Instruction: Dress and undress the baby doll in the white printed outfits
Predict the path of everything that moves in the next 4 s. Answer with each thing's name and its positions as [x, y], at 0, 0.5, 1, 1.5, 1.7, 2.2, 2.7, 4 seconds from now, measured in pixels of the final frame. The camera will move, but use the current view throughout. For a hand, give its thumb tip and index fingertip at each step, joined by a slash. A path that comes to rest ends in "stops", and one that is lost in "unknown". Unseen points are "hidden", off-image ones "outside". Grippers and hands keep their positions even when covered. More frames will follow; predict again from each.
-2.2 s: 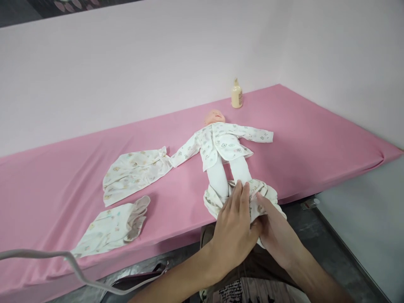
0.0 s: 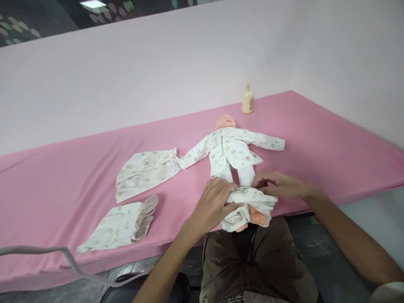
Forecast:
white printed baby pants: [247, 206] [242, 201] [240, 187] stops
white printed baby shirt: [230, 147] [230, 147] [230, 147] [230, 147] [230, 147] [227, 135] [228, 138] [228, 138]
left hand: [240, 203]/[237, 192] [213, 185]/[213, 195] [202, 158]/[207, 162] [206, 157]/[210, 153] [206, 152]/[205, 147] [207, 146]/[202, 153] [202, 156]/[203, 159] [210, 158]/[209, 163]
right hand: [261, 190]/[253, 192] [256, 174]/[256, 180] [255, 152]/[253, 154] [254, 158]/[252, 160] [251, 150]/[245, 150] [247, 138]/[247, 135] [248, 150]/[250, 151] [249, 149]/[254, 153]

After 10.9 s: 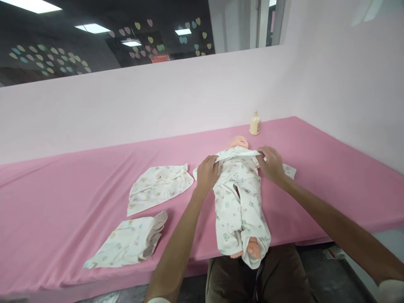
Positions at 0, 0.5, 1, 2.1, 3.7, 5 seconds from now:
white printed baby pants: [240, 205] [241, 209] [241, 209] [243, 216] stops
white printed baby shirt: [238, 155] [239, 162] [240, 161] [238, 163] [244, 170] [242, 166]
left hand: [216, 164]/[220, 162] [212, 179]/[217, 172] [211, 181]/[214, 182] [233, 181]/[231, 187] [236, 161]/[238, 158] [235, 151]/[239, 154]
right hand: [259, 155]/[256, 158] [262, 171]/[267, 174] [262, 175]/[267, 178] [240, 184]/[242, 191] [240, 149]/[238, 150] [241, 150]/[243, 151]

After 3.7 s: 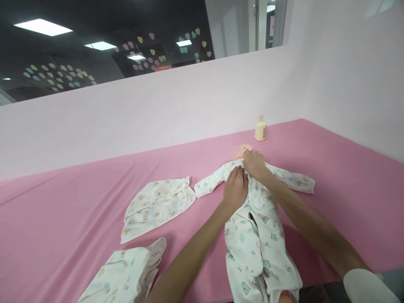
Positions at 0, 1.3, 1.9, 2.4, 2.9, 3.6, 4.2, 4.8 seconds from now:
left hand: [245, 175]/[246, 170] [243, 163]/[247, 166] [242, 162]/[242, 167] [240, 162]/[238, 167] [240, 164]/[238, 168] [243, 168]/[241, 172] [241, 166]/[239, 169] [241, 170]/[239, 168]
right hand: [249, 159]/[245, 160] [249, 161]/[252, 162] [256, 157]/[258, 159] [247, 168]/[250, 169] [252, 167]/[250, 167] [251, 167]/[252, 168] [245, 174]/[254, 173] [252, 175]/[253, 180]

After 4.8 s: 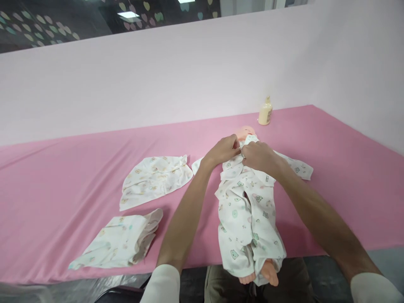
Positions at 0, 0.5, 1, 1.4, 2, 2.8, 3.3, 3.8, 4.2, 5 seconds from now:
white printed baby shirt: [245, 168] [246, 168] [248, 164] [247, 162] [274, 162] [270, 158] [219, 171] [216, 175] [215, 175] [272, 162]
baby doll: [247, 167] [247, 167] [247, 167] [247, 167] [247, 167] [246, 161] [249, 162] [251, 161] [253, 159] [248, 160]
left hand: [239, 151]/[237, 150] [242, 162]/[241, 163] [241, 157]/[242, 161] [236, 152]/[232, 157] [222, 153]/[218, 147] [215, 154]/[211, 157] [203, 161]/[200, 164] [205, 160]/[201, 165] [203, 166]/[198, 168] [200, 158]/[205, 160]
right hand: [250, 158]/[250, 163] [247, 154]/[251, 158] [252, 156]/[258, 154] [253, 153]/[258, 154] unknown

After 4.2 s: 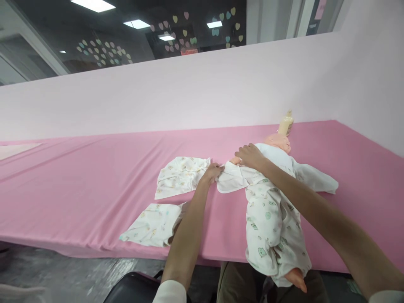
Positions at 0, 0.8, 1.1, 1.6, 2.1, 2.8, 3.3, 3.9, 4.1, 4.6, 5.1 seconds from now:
white printed baby shirt: [235, 178] [293, 171] [300, 173] [300, 171] [300, 170] [306, 176] [309, 178] [313, 178] [313, 179] stops
baby doll: [273, 167] [269, 166] [270, 166] [265, 165] [261, 166] stops
left hand: [226, 168]/[222, 169] [225, 160]/[229, 163] [229, 161]/[229, 163] [293, 162]/[293, 162] [286, 164]/[288, 161] [303, 175]/[306, 168] [309, 171]/[309, 169] [310, 169]/[310, 169] [313, 168]/[313, 169] [312, 170]/[317, 167] [313, 169]/[319, 166]
right hand: [241, 159]/[239, 157] [238, 160]/[234, 156] [329, 172]/[333, 177] [335, 178]/[333, 173] [357, 177]/[350, 176] [320, 168]/[318, 173] [331, 171]/[326, 174] [334, 167]/[337, 170] [336, 168]/[339, 171] [336, 169]/[336, 173] [328, 168]/[329, 178]

